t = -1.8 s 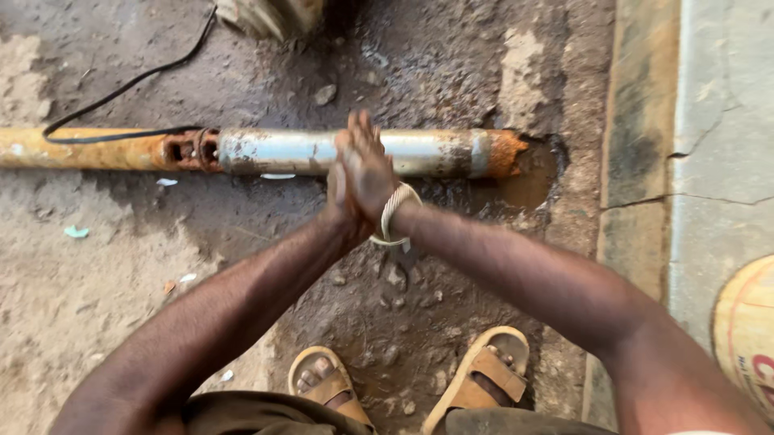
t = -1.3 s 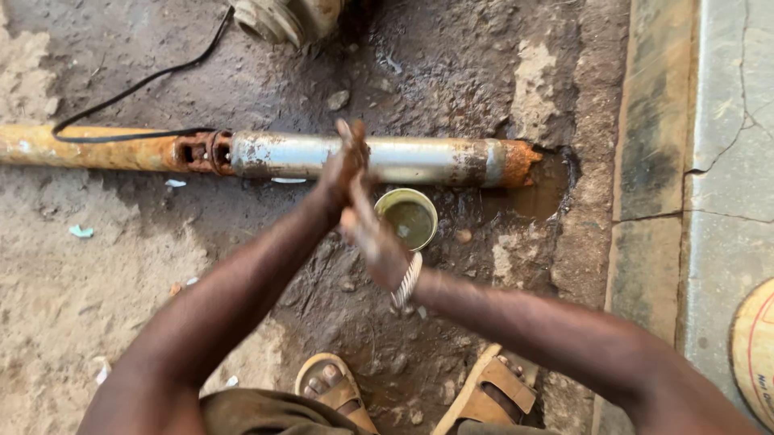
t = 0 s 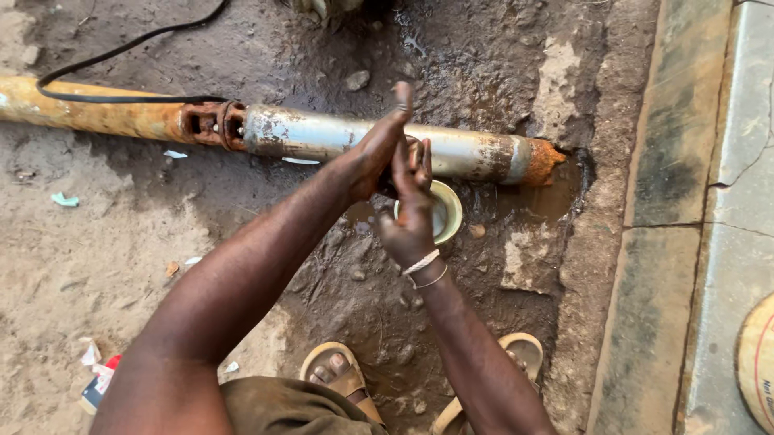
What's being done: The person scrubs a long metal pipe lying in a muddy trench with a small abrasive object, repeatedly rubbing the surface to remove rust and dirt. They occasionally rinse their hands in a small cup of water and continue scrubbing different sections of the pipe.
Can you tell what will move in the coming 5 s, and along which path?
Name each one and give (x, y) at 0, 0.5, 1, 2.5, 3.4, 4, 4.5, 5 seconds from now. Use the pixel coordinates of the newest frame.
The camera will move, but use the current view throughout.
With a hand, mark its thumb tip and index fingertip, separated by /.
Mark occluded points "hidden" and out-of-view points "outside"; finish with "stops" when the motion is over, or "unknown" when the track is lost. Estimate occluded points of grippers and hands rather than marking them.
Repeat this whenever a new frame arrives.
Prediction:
small pale green plastic cup: (437, 211) (437, 211) (437, 211) (437, 211) (437, 211) (437, 211) (437, 211) (491, 263)
left hand: (395, 85)/(413, 99) (395, 130)/(388, 134) (396, 128)/(426, 134) (435, 195)/(434, 192) (380, 109)/(405, 105) (384, 119)/(409, 112) (393, 135)/(418, 124) (453, 263)/(461, 229)
right hand: (377, 197)/(393, 152) (374, 208)/(384, 164) (412, 169)/(421, 131) (426, 241)/(422, 240) (390, 75)/(398, 66) (405, 81)/(419, 71) (420, 168)/(397, 141) (473, 318)/(485, 283)

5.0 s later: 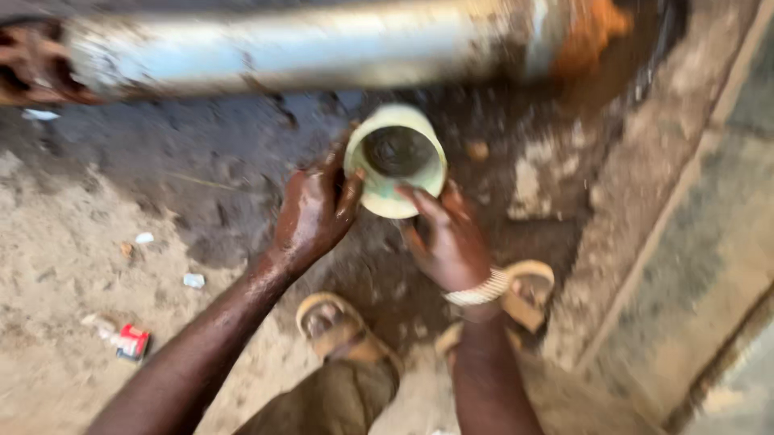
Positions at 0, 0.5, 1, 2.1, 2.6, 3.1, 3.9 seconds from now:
small pale green plastic cup: (395, 161) (605, 264) outside hidden (312, 150) (312, 150) hidden
black power cable: outside outside outside outside (145, 221) outside outside
left hand: (360, 171)/(353, 121) (434, 244)/(428, 210) outside (268, 278)/(268, 269) (216, 241)/(208, 237) (144, 158)/(173, 170) (149, 166)/(169, 179)
right hand: (405, 223)/(401, 182) (583, 331)/(597, 318) (677, 388)/(691, 381) (240, 222)/(225, 222) (478, 309)/(456, 265) (233, 239)/(244, 241) (218, 138)/(247, 145)

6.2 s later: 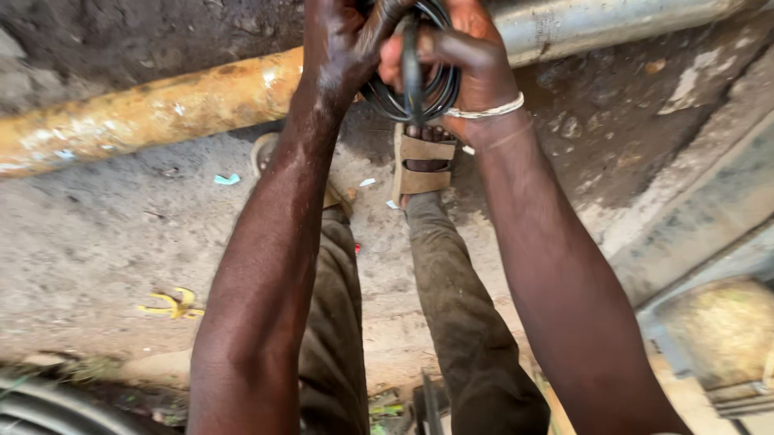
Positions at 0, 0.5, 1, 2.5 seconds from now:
black power cable: (414, 73) (403, 26) (402, 50) outside
right hand: (432, 31)/outside (466, 101)/(466, 74) unknown

